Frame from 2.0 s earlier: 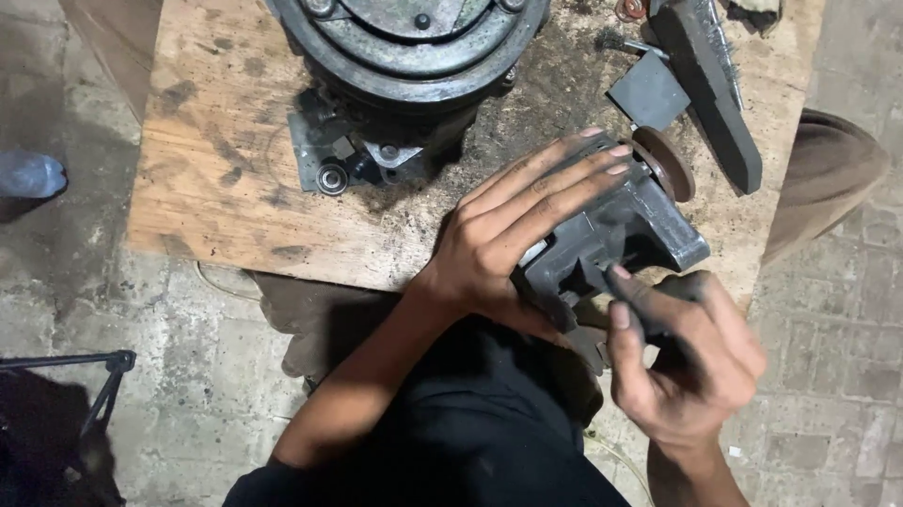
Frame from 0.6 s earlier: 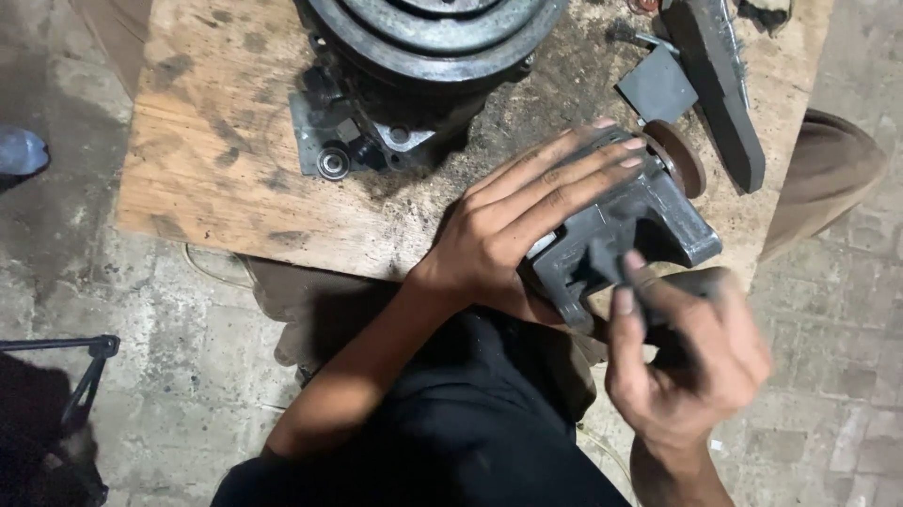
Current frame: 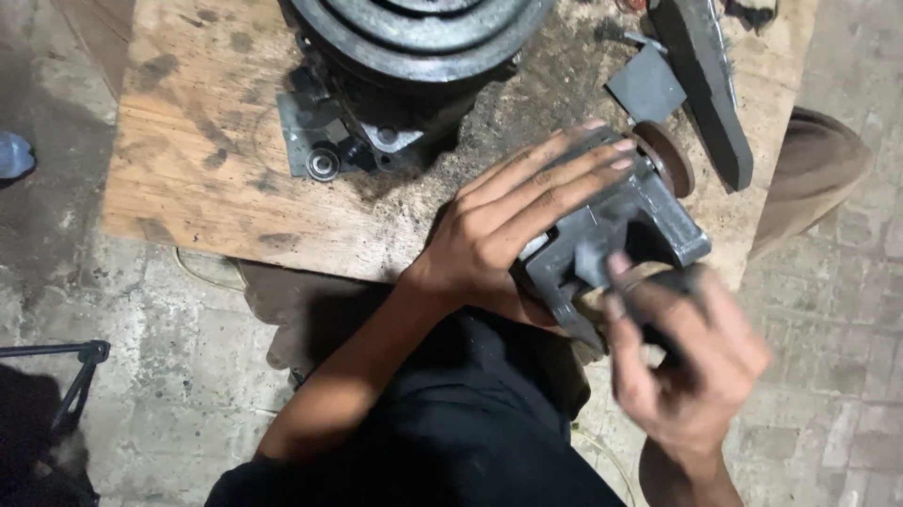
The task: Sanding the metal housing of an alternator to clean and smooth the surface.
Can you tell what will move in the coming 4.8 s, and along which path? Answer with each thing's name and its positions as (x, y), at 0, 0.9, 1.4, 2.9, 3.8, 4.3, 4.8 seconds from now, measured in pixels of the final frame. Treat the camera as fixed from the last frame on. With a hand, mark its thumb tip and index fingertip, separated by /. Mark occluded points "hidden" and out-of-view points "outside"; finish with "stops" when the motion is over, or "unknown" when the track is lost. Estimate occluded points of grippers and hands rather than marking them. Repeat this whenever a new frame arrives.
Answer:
gray metal alternator: (610, 234) (613, 238) (619, 237) (621, 234) (631, 242) (647, 230) (644, 217)
thin metal scraper blade: (610, 279) (602, 280) (599, 295) (616, 281) (637, 283) (651, 299) (637, 276)
left hand: (585, 345)/(617, 164) (596, 342)/(625, 174) (597, 342)/(628, 175) (585, 347)/(622, 175) (601, 358)/(645, 182) (613, 329)/(649, 184) (608, 322)/(604, 193)
right hand: (614, 292)/(617, 280) (610, 301)/(613, 273) (602, 307)/(611, 286) (618, 306)/(638, 280) (641, 289)/(661, 278) (651, 306)/(665, 313) (638, 289)/(668, 292)

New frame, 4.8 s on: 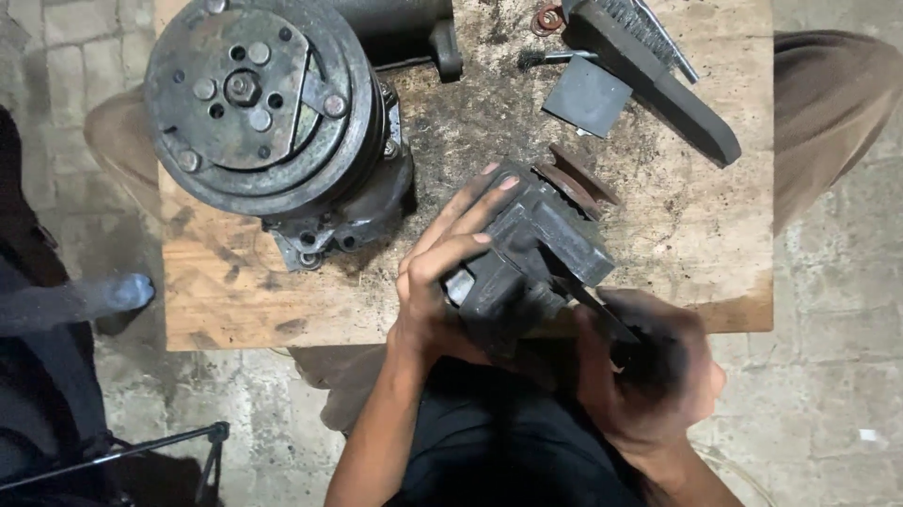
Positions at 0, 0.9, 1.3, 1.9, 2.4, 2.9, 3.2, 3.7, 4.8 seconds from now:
gray metal alternator: (525, 256) (520, 262) (525, 262) (527, 266) (534, 264) (519, 275) (518, 280) (524, 285) (511, 270)
thin metal scraper blade: (586, 297) (560, 293) (562, 298) (574, 297) (593, 318) (542, 296) (538, 294) (576, 309) (594, 337)
left hand: (509, 366)/(484, 243) (499, 376)/(478, 253) (512, 342)/(478, 256) (522, 355)/(487, 250) (519, 356)/(533, 261) (515, 370)/(537, 275) (508, 388)/(537, 276) (511, 396)/(551, 278) (521, 372)/(522, 262)
right hand: (590, 310)/(621, 308) (558, 306)/(575, 340) (573, 318)/(583, 337) (578, 321)/(590, 298) (606, 335)/(611, 319) (555, 299)/(571, 321) (554, 299)/(563, 321) (586, 307)/(594, 321) (598, 343)/(618, 329)

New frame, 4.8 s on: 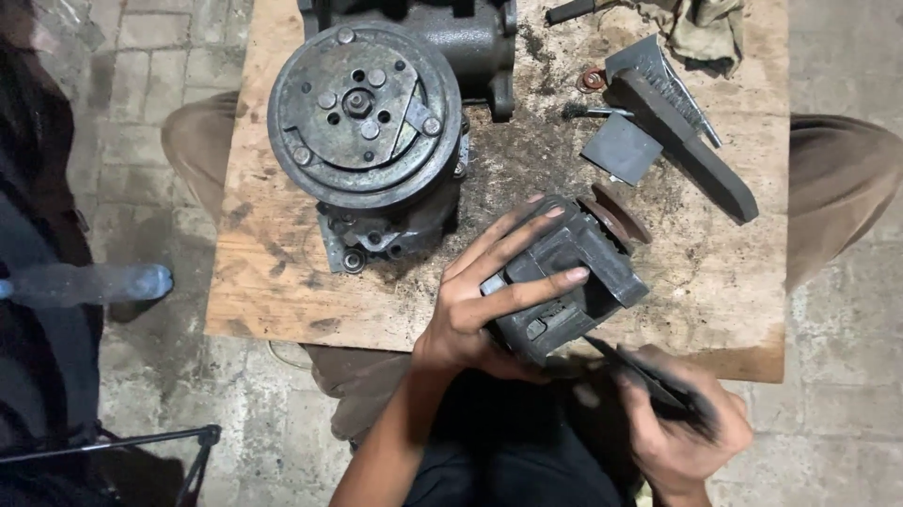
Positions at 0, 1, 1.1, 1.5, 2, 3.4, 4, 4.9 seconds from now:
gray metal alternator: (562, 282) (587, 277) (586, 279) (587, 280) (584, 283) (599, 289) (614, 296) (592, 292)
thin metal scraper blade: (621, 362) (623, 336) (615, 327) (669, 323) (746, 317) (760, 249) (767, 280) (709, 316)
left hand: (562, 375)/(572, 275) (571, 362)/(575, 276) (572, 360)/(573, 277) (579, 356)/(577, 279) (574, 372)/(574, 278) (553, 301)/(572, 245) (558, 315)/(566, 270) (589, 338)/(550, 261)
right hand: (625, 368)/(645, 357) (591, 371)/(588, 355) (593, 348)/(581, 340) (604, 351)/(584, 341) (704, 327)/(716, 332) (746, 269)/(768, 273) (765, 286)/(773, 285) (708, 331)/(710, 325)

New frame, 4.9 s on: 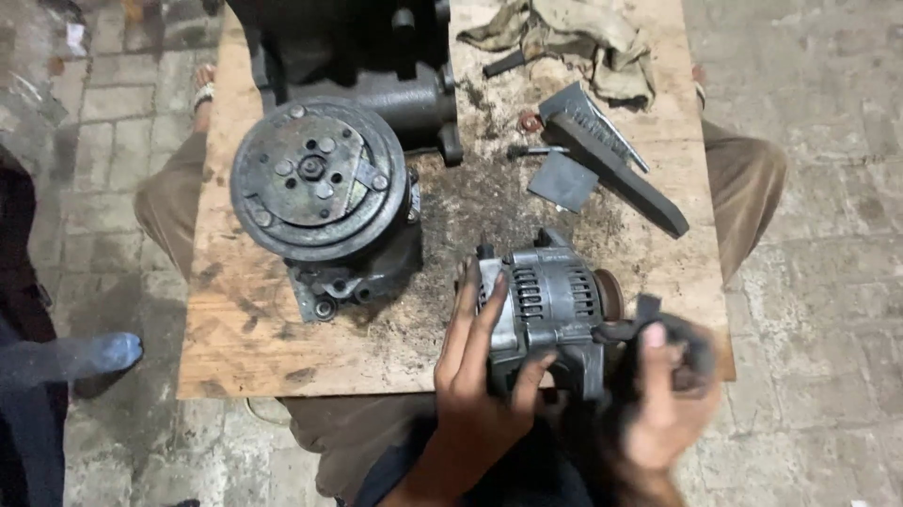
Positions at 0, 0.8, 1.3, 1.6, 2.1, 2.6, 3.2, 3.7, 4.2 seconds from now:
thin metal scraper blade: (648, 317) (610, 277) (583, 248) stops
gray sandpaper square: (563, 182) (555, 179) (573, 236) (588, 282) (577, 273) (638, 230) (645, 236) (663, 240) (626, 288)
left hand: (547, 351)/(502, 283) (505, 317)/(485, 275) (509, 312)/(501, 275) (486, 312)/(492, 273) (482, 301)/(496, 271) (477, 307)/(493, 278) stops
right hand: (656, 332)/(658, 326) (563, 208)/(569, 136) (635, 261)/(600, 238) (582, 317)/(562, 294) (569, 324)/(571, 267) (651, 229)/(664, 215) (633, 244)/(667, 225) (628, 249)/(678, 229) (620, 296)/(612, 280)

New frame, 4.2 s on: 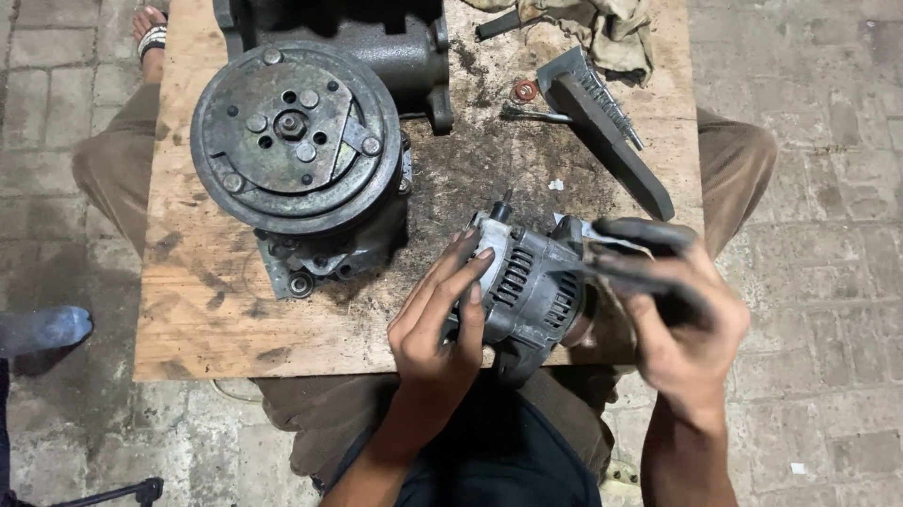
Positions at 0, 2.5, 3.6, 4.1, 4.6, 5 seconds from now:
gray sandpaper square: (621, 272) hidden hidden (536, 365) (637, 258) (552, 323)
left hand: (473, 289)/(487, 258) (477, 273)/(478, 218) (491, 255)/(486, 213) (493, 251)/(490, 212) (498, 249)/(488, 210) (497, 245)/(489, 210)
right hand: (620, 281)/(613, 265) (529, 358)/(515, 343) (561, 365)/(532, 336) (548, 367)/(526, 341) (640, 289)/(611, 238) (569, 348)/(533, 321)

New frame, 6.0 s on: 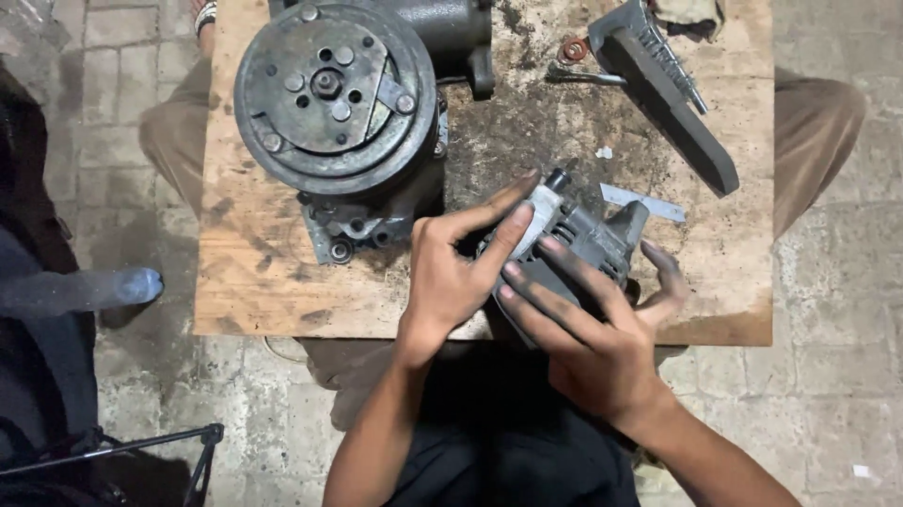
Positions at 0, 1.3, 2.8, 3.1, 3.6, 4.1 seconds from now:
gray sandpaper square: (543, 293) (595, 240) (609, 229) (614, 307) (617, 307) (630, 321)
left hand: (527, 214)/(534, 184) (600, 369)/(522, 216) (574, 334)/(550, 183) (575, 343)/(554, 183) stops
right hand: (558, 308)/(498, 296) (619, 264)/(591, 227) (579, 255)/(599, 197) (622, 330)/(607, 287) (625, 332)/(609, 289) (641, 333)/(625, 315)

